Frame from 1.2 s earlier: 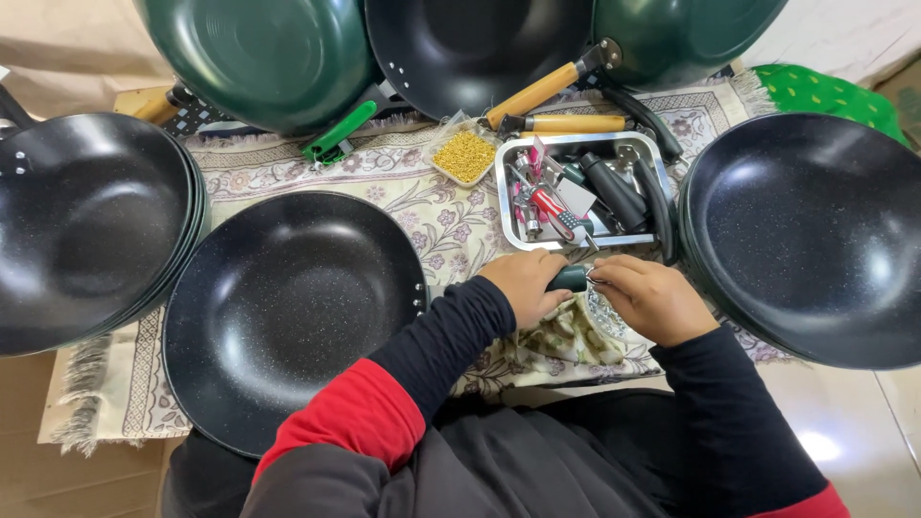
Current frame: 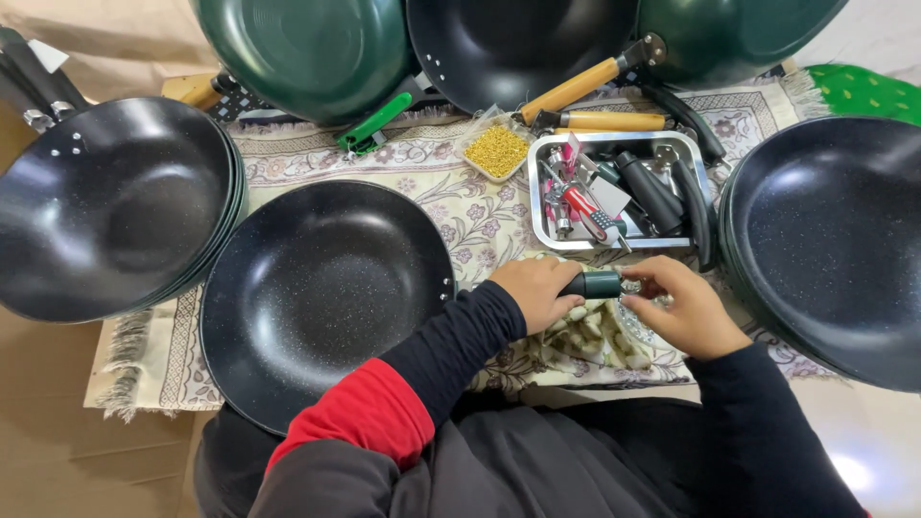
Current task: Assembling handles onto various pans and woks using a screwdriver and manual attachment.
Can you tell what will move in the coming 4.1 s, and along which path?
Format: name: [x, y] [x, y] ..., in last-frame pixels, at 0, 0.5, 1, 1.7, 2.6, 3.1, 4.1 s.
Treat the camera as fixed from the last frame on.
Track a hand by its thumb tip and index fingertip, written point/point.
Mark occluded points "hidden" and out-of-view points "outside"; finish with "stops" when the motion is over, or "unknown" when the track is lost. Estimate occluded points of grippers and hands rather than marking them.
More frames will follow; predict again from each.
left hand: [579, 296]/[577, 267] [581, 300]/[573, 272] [577, 300]/[573, 272] [579, 302]/[573, 274] [577, 299]/[572, 273] [521, 309]/[526, 268] [471, 358]/[475, 311]
right hand: [627, 293]/[623, 268] [629, 287]/[622, 276] [627, 285]/[624, 264] [627, 275]/[624, 284] [632, 291]/[623, 273] [630, 285]/[623, 274] [643, 279]/[640, 279]

